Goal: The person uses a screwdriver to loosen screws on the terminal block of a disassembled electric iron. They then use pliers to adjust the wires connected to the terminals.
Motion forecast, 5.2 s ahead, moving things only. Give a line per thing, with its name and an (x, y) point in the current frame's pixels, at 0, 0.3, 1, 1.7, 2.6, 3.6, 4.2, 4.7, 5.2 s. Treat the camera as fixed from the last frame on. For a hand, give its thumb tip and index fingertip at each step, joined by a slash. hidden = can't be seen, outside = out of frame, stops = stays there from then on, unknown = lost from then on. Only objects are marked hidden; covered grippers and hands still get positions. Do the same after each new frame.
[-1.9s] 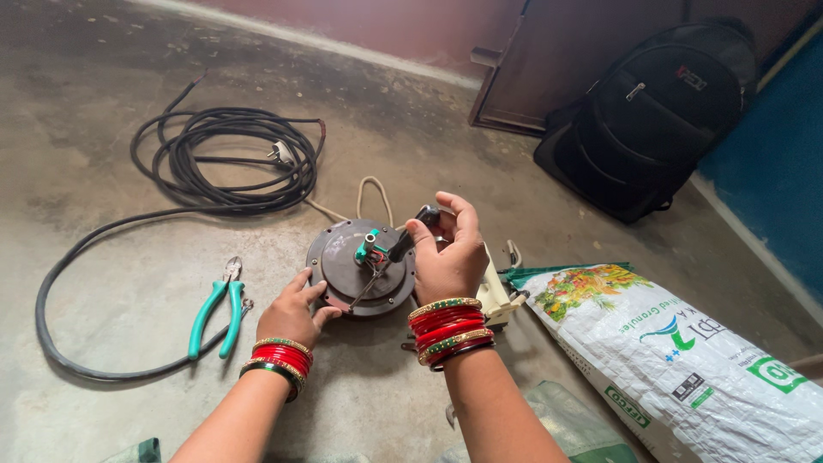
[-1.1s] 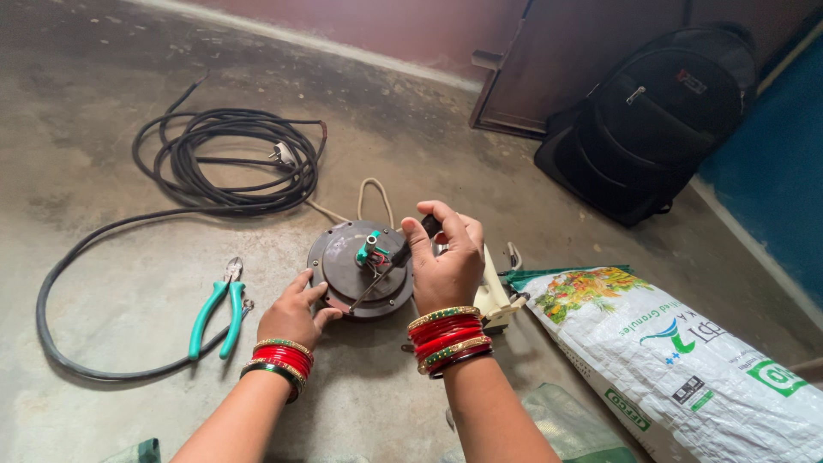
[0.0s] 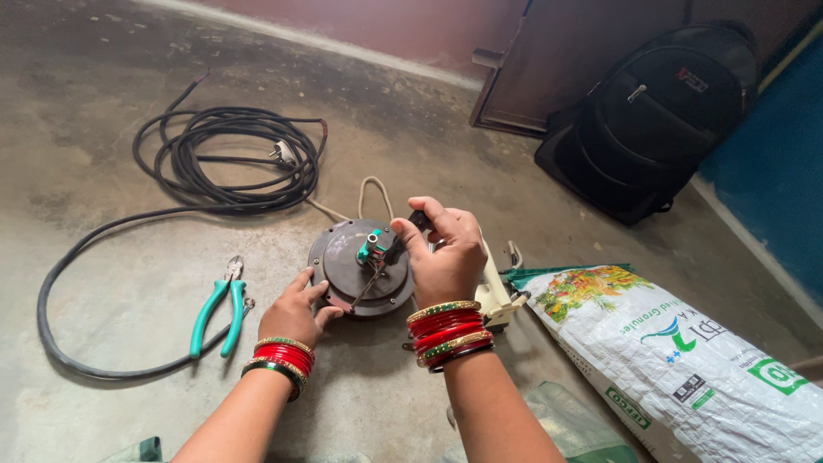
black-handled screwdriver: (392, 255) (396, 253) (393, 250) (385, 247) (386, 251) (387, 253) (389, 258) (347, 250) (307, 251)
left hand: (340, 311)/(324, 284) (341, 312)/(325, 283) (340, 311)/(324, 284) (378, 256)/(389, 230) (372, 272)/(379, 255) (370, 277)/(386, 255) (353, 276)/(360, 264) (348, 235)/(353, 179) (287, 227)/(294, 188)
right hand: (396, 223)/(417, 201) (416, 222)/(418, 198) (411, 229)/(416, 193) (401, 244)/(386, 207) (374, 245)/(391, 218) (388, 245)/(402, 209) (400, 232)/(411, 204) (376, 232)/(369, 200) (365, 327)/(393, 275)

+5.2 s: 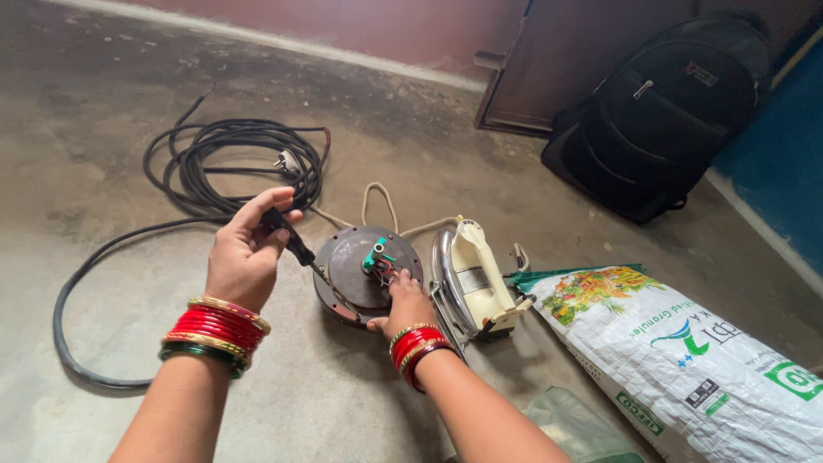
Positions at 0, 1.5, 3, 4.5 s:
black-handled screwdriver: (305, 256) (326, 256) (334, 264) (324, 261)
left hand: (284, 233)/(290, 194) (324, 252)/(336, 180) (333, 258)/(349, 206) (342, 237)/(316, 208)

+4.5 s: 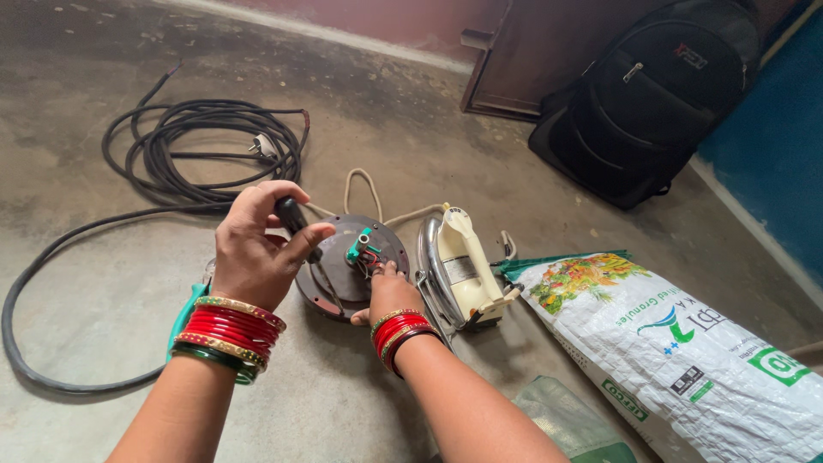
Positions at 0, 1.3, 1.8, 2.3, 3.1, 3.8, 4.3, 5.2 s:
black-handled screwdriver: (311, 252) (334, 254) (338, 257) (330, 252) (328, 255) (329, 258) (337, 261) (326, 258)
left hand: (330, 227)/(302, 196) (343, 241)/(349, 198) (355, 246)/(356, 208) (333, 236)/(345, 196) (344, 241)/(347, 192) (344, 243)/(339, 207) (335, 244)/(364, 196) (340, 239)/(341, 202)

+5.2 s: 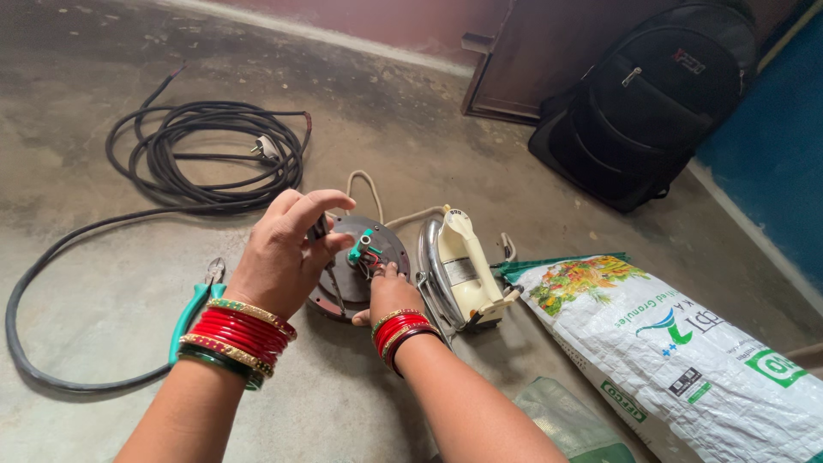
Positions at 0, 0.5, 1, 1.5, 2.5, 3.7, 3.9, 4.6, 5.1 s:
left hand: (342, 241)/(343, 204) (341, 247)/(360, 206) (342, 258)/(367, 211) (330, 249)/(364, 206) (347, 248)/(362, 196) (321, 239)/(352, 187) (334, 240)/(340, 201) (349, 248)/(355, 210) (323, 235)/(352, 211)

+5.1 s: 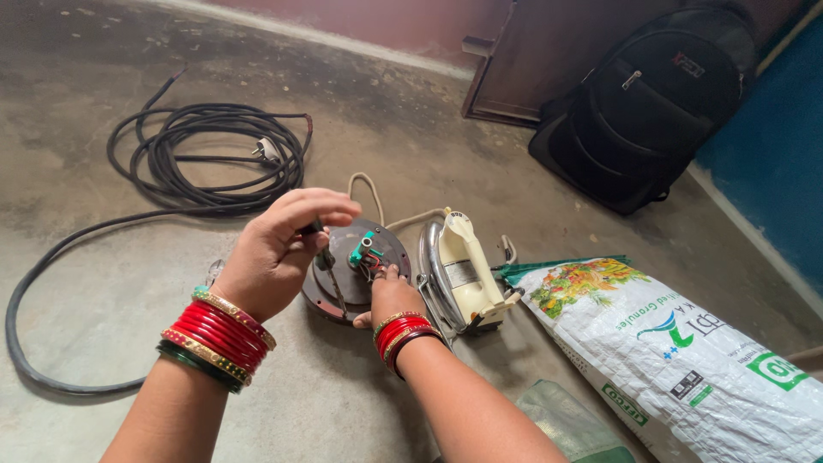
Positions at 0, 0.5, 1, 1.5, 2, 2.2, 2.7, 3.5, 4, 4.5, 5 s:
black-handled screwdriver: (327, 260) (326, 258) (324, 262) (335, 265) (327, 258) (325, 258) (322, 262) (321, 259) (328, 259) (334, 258) (350, 266)
left hand: (323, 237)/(352, 212) (302, 250)/(351, 185) (341, 247)/(335, 216) (333, 257)/(363, 213) (330, 235)/(347, 179) (306, 248)/(341, 176) (338, 236)/(341, 213) (333, 243)/(334, 207) (338, 248)/(339, 197) (334, 243)/(355, 190) (351, 267)/(388, 224)

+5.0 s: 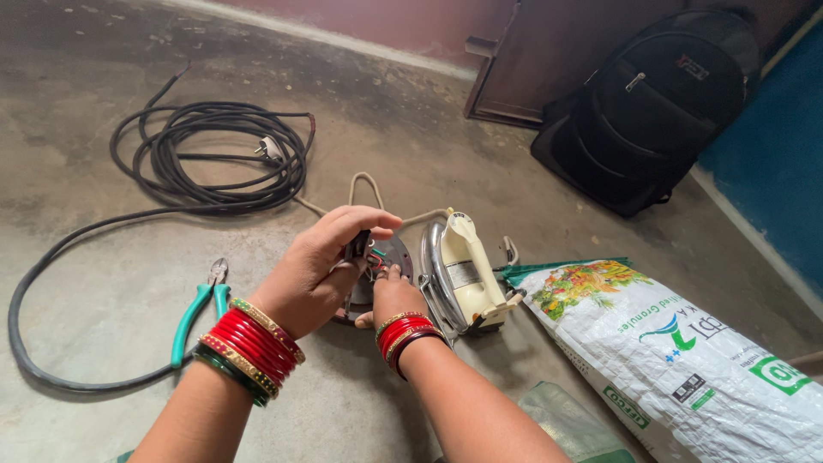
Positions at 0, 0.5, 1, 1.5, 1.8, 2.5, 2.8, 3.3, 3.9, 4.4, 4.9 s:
black-handled screwdriver: (354, 268) (345, 265) (348, 264) (337, 259) (310, 248) (248, 269) (250, 303) (296, 316) (280, 316) stops
screw with small reddish-brown metal strip: (339, 313) (339, 313) (339, 313) (339, 313) (339, 313) (339, 313) (323, 361) (364, 320) (384, 268) (377, 262) (376, 261)
left hand: (353, 268)/(392, 225) (369, 251)/(370, 214) (363, 260)/(366, 225) (348, 249)/(341, 211) (316, 227)/(299, 193) (242, 237)/(209, 215) (228, 278)/(199, 280) (290, 310)/(280, 290) (383, 279)/(384, 269) (371, 271)/(370, 261) (361, 266)/(366, 255)
right hand: (360, 326)/(386, 272) (358, 326)/(388, 268) (358, 325)/(386, 270) (358, 326)/(386, 270) (357, 328)/(386, 273) (361, 321)/(384, 277) (320, 385)/(330, 356) (371, 326)/(367, 313) (389, 269)/(408, 237) (381, 265)/(386, 254) (387, 261)/(388, 259)

